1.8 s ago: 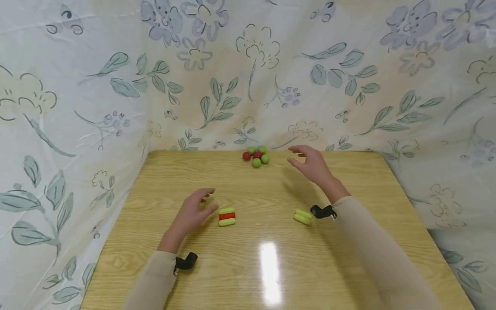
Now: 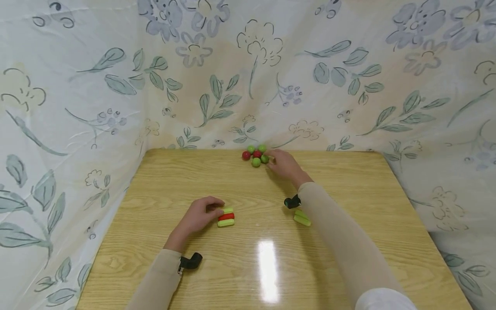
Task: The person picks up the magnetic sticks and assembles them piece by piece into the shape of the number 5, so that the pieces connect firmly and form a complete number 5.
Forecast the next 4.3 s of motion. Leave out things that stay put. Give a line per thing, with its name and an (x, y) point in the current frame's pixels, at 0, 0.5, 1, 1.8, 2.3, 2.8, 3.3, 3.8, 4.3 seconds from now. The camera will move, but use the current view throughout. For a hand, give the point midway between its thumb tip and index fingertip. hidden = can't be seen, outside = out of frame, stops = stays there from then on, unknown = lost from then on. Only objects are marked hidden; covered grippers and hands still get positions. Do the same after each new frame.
green magnetic ball: (264, 158) (265, 158) (269, 164) (270, 174) (268, 179) stops
light green magnetic stick: (227, 210) (227, 210) (227, 210) (227, 210) (227, 210) (227, 210) (227, 209) (231, 190) (238, 180)
left hand: (225, 209) (225, 209) (226, 209) (227, 210) (226, 210) (227, 210) (228, 210) (233, 192) (240, 180)
right hand: (268, 159) (267, 159) (269, 164) (270, 175) (269, 179) stops

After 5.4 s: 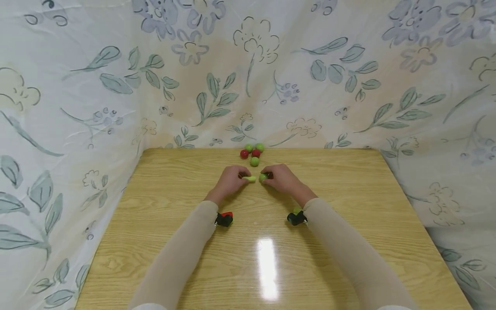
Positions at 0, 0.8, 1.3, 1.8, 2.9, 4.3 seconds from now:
green magnetic ball: (254, 162) (254, 162) (254, 162) (254, 162) (248, 167) (244, 174)
left hand: (251, 179) (255, 177) (255, 177) (254, 162) (250, 165) (247, 174)

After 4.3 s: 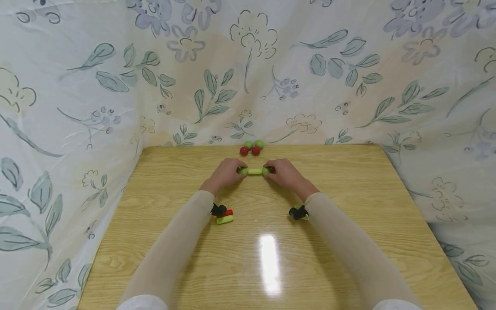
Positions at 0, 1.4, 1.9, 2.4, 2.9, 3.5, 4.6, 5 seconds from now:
light green magnetic stick: (298, 208) (298, 208) (298, 208) (298, 208) (298, 208) (298, 211) (275, 189) (263, 186)
right hand: (266, 172) (274, 171) (290, 184) (303, 202) (304, 210) (302, 212) (278, 191) (266, 188)

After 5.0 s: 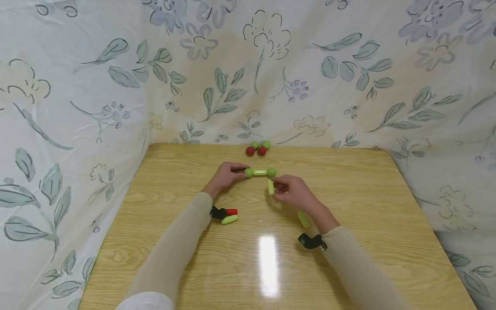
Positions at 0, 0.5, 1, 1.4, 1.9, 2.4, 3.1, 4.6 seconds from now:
light green magnetic stick: (270, 187) (259, 185) (252, 184) (250, 184) stops
right hand: (272, 189) (260, 187) (253, 186) (251, 186) (251, 185) (250, 185) (251, 184) (269, 151)

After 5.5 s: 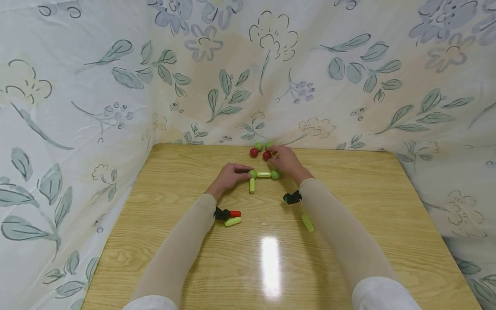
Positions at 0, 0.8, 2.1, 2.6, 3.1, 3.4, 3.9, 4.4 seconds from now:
red magnetic ball: (267, 155) (269, 157) (270, 165) (266, 176) (262, 186) (259, 189) (254, 197) (251, 198)
right hand: (269, 156) (271, 157) (273, 164) (268, 176) (264, 187) (262, 191) (256, 199) (254, 200)

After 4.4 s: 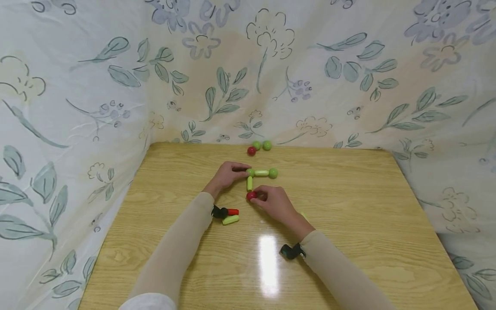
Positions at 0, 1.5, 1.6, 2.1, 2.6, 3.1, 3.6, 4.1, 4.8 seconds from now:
left hand: (252, 171) (252, 170) (251, 170) (252, 171) (251, 169) (247, 177) (250, 193) stops
right hand: (253, 198) (251, 195) (252, 195) (261, 192) (281, 190) (299, 192) (309, 205) (308, 220) (306, 221)

